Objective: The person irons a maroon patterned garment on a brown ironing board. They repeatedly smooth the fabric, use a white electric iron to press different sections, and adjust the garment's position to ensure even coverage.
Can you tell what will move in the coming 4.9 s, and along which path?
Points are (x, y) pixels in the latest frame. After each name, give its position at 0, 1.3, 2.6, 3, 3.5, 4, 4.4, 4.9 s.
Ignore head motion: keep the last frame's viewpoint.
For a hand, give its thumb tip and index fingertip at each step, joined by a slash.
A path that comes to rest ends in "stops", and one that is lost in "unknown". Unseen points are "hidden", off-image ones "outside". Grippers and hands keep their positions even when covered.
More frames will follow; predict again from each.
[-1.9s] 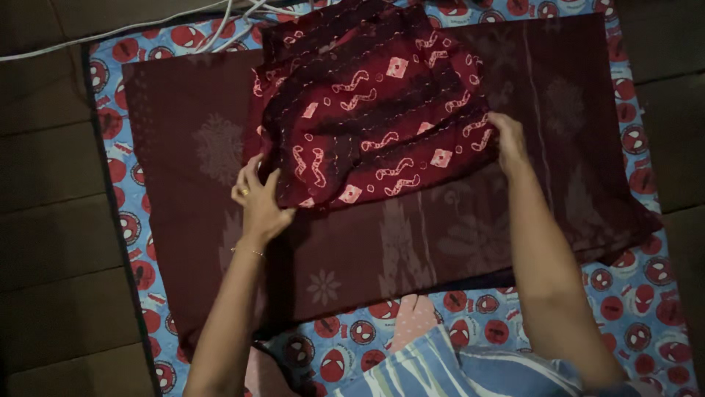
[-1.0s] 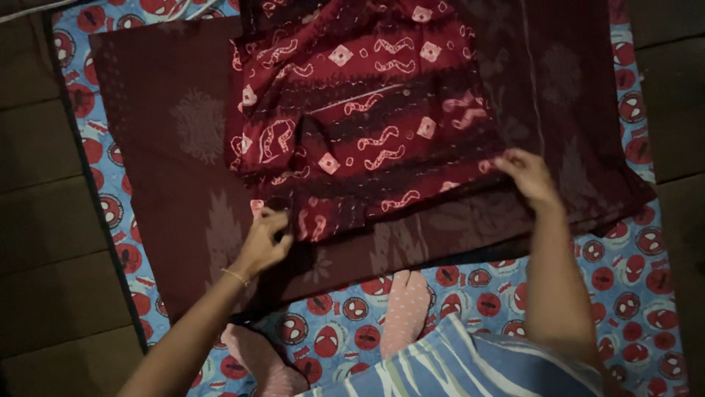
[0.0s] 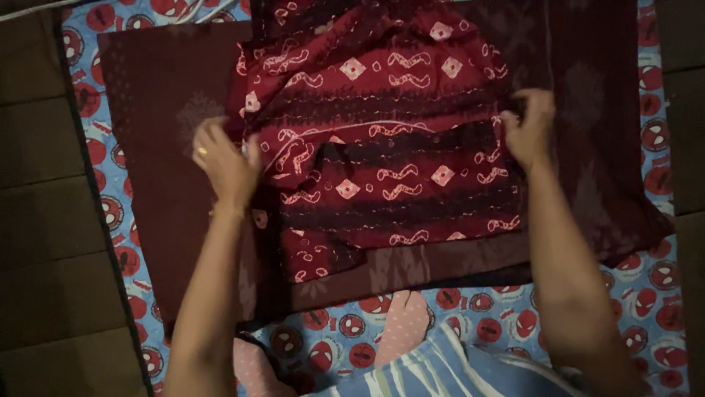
maroon patterned shirt: (377, 132) (375, 126) (375, 146) (375, 148) (376, 150) (374, 142) (376, 142) (379, 137)
left hand: (260, 142)/(235, 129) (242, 100)/(216, 87) (259, 150)/(262, 136) (269, 71)/(252, 71) (264, 64)/(251, 62) (256, 71)/(245, 58) (280, 154)/(278, 124) (250, 131)/(259, 114)
right hand: (501, 119)/(514, 99) (495, 42)/(503, 42) (515, 101)/(517, 89) (480, 48)/(462, 33) (543, 19)/(550, 18) (503, 67)/(510, 65) (497, 103)/(510, 97) (531, 80)/(528, 87)

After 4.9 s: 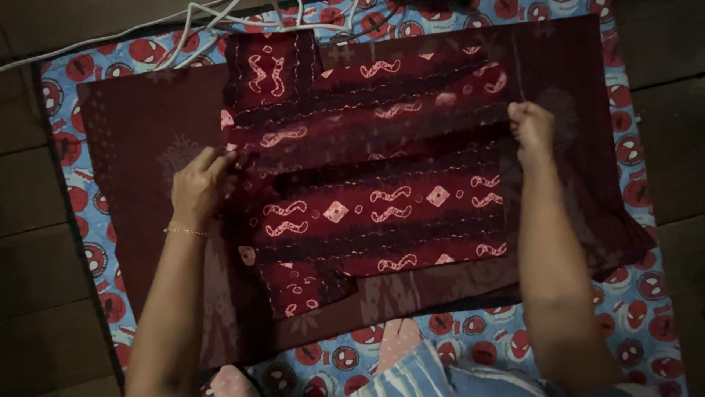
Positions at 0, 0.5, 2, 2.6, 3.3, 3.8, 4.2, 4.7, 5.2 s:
maroon patterned shirt: (361, 168) (358, 169) (357, 172) (357, 172) (348, 176) stops
white and purple electric iron: hidden hidden hidden outside (356, 64) (437, 160) (490, 200) (438, 168) (432, 171)
left hand: (230, 173)/(238, 156) (229, 182)/(239, 171) (194, 170)/(202, 162) (177, 177)/(193, 168) (245, 177)/(248, 172) (280, 206)/(280, 198) (276, 127)/(276, 108) (321, 188)/(323, 181) (256, 237)/(257, 229)
right hand: (506, 107)/(504, 113) (490, 146)/(501, 148) (346, 41)/(349, 18) outside (378, 32)/(396, 15) (453, 127)/(464, 130) (492, 166)/(512, 164) (438, 181)/(458, 146) (434, 175)/(452, 161)

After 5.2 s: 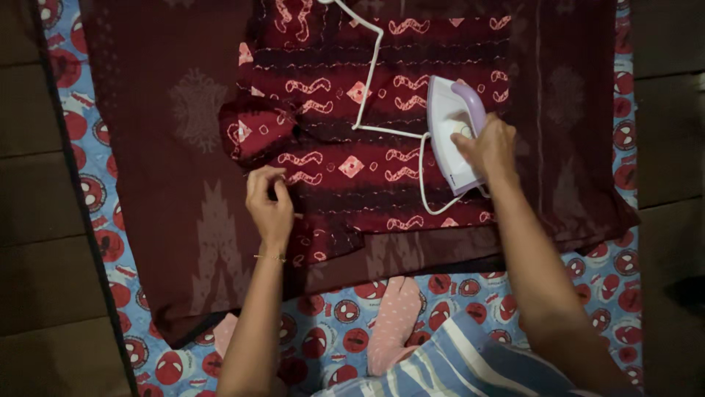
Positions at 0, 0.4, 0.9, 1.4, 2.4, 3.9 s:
white and purple electric iron: (457, 132) (527, 106) (367, 196) (302, 186) (353, 199) (345, 182)
left hand: (279, 179)/(282, 170) (266, 201)/(231, 189) (272, 219)/(240, 206) (273, 223)/(243, 211) (246, 263)/(243, 234) (267, 216)/(261, 229)
right hand: (457, 138)/(475, 126) (531, 128)/(529, 113) (367, 204)/(365, 180) (296, 196)/(300, 171) (343, 215)/(351, 188) (332, 183)/(356, 168)

